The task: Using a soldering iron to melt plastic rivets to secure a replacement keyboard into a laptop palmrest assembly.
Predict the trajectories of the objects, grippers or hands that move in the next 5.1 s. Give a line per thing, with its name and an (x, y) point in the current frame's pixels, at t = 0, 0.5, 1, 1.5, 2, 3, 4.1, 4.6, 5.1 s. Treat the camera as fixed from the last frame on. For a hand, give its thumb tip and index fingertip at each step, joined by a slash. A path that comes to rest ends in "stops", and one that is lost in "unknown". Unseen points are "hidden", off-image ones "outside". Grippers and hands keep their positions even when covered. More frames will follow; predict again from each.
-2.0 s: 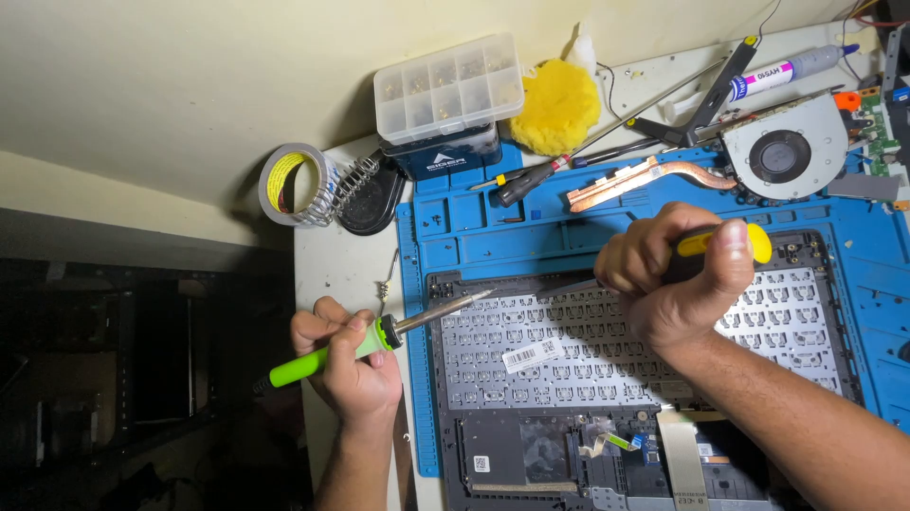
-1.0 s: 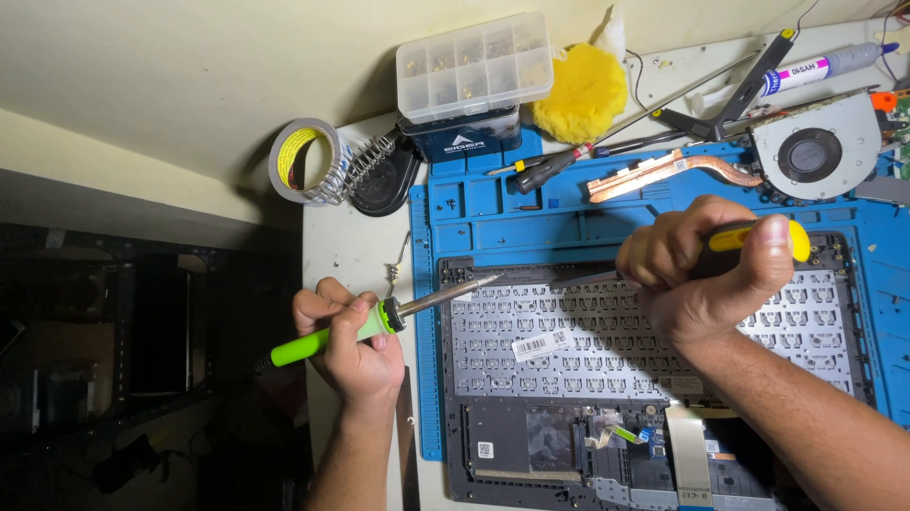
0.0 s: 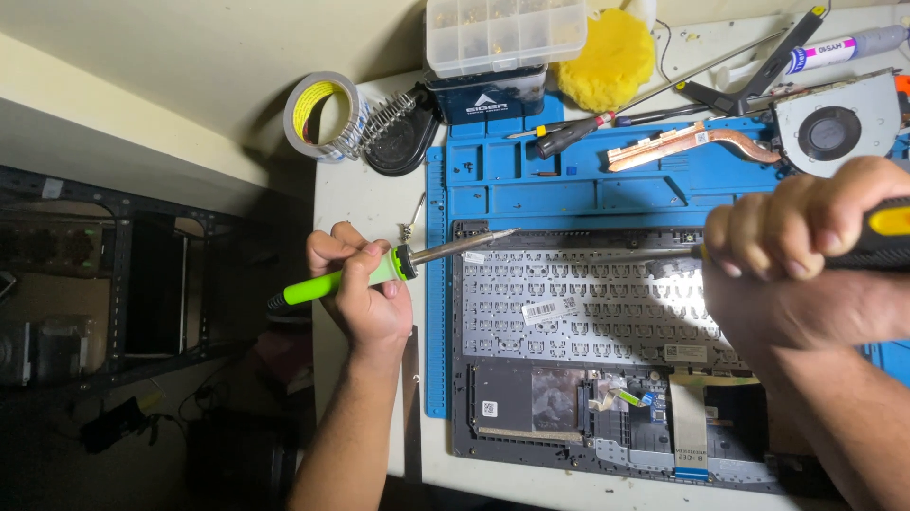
green-handled soldering iron: (397, 264) (401, 266) (403, 272) (408, 274) (409, 279) (410, 279) (412, 280) (414, 281) (427, 291)
black and yellow flathead screwdriver: (796, 241) (773, 349) (708, 354) (659, 351) (653, 347) (657, 353) (735, 339) (716, 324) (711, 334)
left hand: (373, 251)/(350, 268) (374, 254)/(354, 269) (377, 258)/(355, 271) (380, 263)/(361, 276) (382, 267)/(359, 284) (384, 265)/(364, 283) (386, 268)/(363, 283) (389, 269)/(366, 284) (402, 276)/(378, 292)
right hand: outside/(825, 248) (904, 348)/(808, 355) (859, 353)/(742, 363) (781, 348)/(682, 359) (775, 340)/(678, 353) (779, 347)/(680, 358) (873, 348)/(761, 347) (856, 323)/(742, 336) (853, 339)/(718, 360)

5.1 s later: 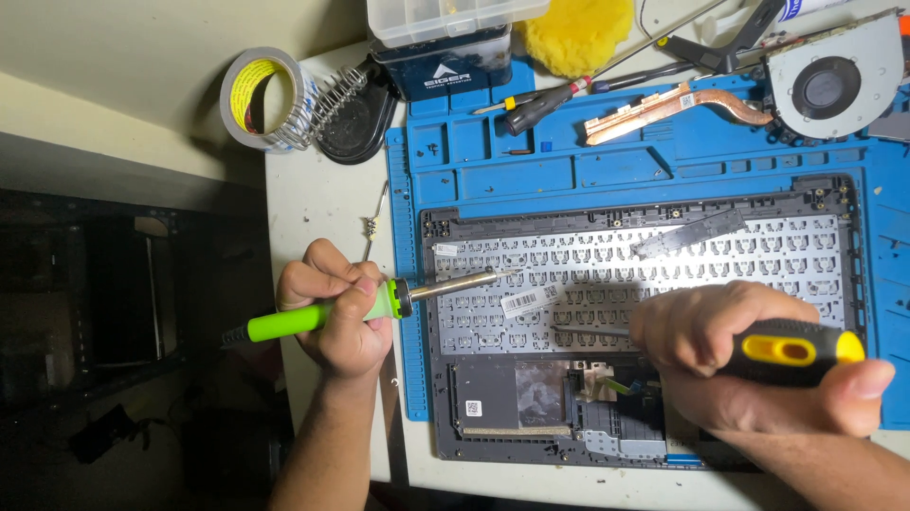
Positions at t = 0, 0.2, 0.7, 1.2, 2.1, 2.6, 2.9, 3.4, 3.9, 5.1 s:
green-handled soldering iron: (392, 298) (393, 301) (394, 300) (440, 333) (465, 353) (455, 341) (462, 344) (463, 347) (457, 340) (386, 288)
black and yellow flathead screwdriver: (704, 345) (712, 348) (714, 330) (714, 325) (716, 330) (719, 326) (721, 327) (717, 328) (719, 327) (848, 257)
left hand: (362, 284)/(336, 304) (361, 289)/(335, 303) (363, 286)/(337, 306) (423, 312)/(401, 332) (459, 344)/(423, 366) (440, 324)/(417, 341) (448, 331)/(423, 352) (449, 335)/(420, 358) (444, 324)/(418, 343) (360, 291)/(343, 288)
right hand: (876, 363)/(711, 366) (891, 378)/(719, 370) (902, 332)/(729, 332) (895, 329)/(724, 337) (897, 343)/(727, 340) (901, 334)/(727, 336) (905, 340)/(730, 339) (901, 339)/(725, 339) (901, 338)/(726, 338) (780, 276)/(713, 224)

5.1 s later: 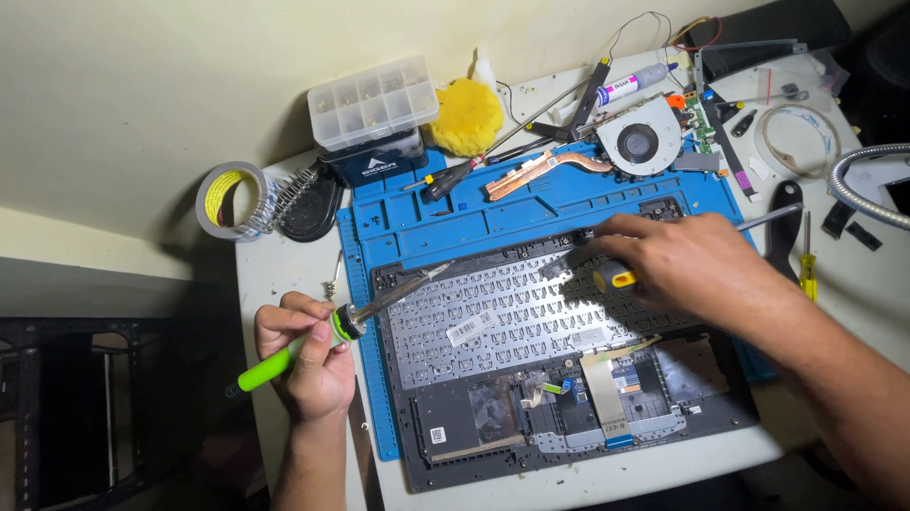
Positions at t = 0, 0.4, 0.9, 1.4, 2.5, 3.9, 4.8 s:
green-handled soldering iron: (343, 325) (349, 327) (372, 345) (395, 355) stops
black and yellow flathead screwdriver: (682, 248) (656, 250) (627, 289) (610, 297) stops
dark gray plastic strip: (584, 255) (561, 267) (550, 294) (540, 310) stops
left hand: (321, 330)/(307, 330) (324, 328)/(313, 330) (354, 333)/(337, 343) (374, 340)/(353, 357) stops
right hand: (647, 272)/(592, 242) (611, 278)/(572, 246) (564, 298)/(550, 302) (529, 315)/(565, 333) (527, 311)/(551, 318) stops

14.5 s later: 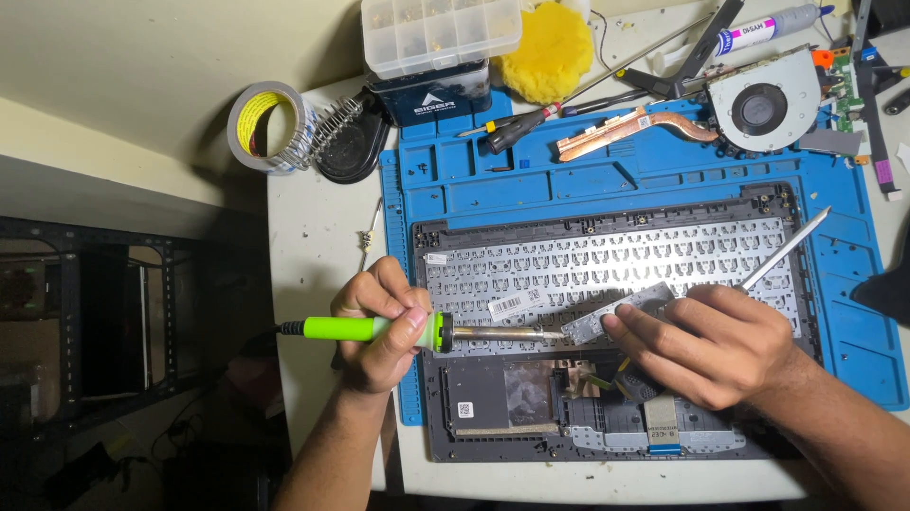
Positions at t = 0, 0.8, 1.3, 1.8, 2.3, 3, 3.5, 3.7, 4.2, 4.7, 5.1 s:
green-handled soldering iron: (435, 332) (434, 332) (436, 333) (438, 335) (419, 326) (404, 304) (396, 303) (384, 327) (389, 331) (414, 348) (416, 344)
black and yellow flathead screwdriver: (715, 314) (714, 314) (714, 312) (713, 314) (715, 317) (748, 283) (749, 271) (772, 288) (770, 305) (706, 295) (684, 300)
dark gray plastic strip: (617, 314) (617, 314) (616, 314) (615, 316) (616, 317) (638, 268) (633, 263) (627, 270) stops
left hand: (415, 311)/(393, 323) (413, 311)/(391, 323) (417, 311)/(392, 323) (418, 312)/(395, 324) (400, 305)/(379, 306) (389, 318)/(373, 302) (381, 319)/(365, 302) (338, 329)/(350, 325) (377, 340)/(363, 326) (395, 342)/(383, 348) (410, 348)/(387, 345)
right hand: (603, 315)/(625, 325) (607, 316)/(624, 325) (604, 317)/(627, 327) (602, 318)/(624, 325) (603, 317)/(626, 325) (659, 274)/(630, 267) (688, 287)/(636, 263) (655, 309)/(679, 294) (827, 267)/(810, 320) (733, 252)/(739, 297) (708, 255)/(710, 300)

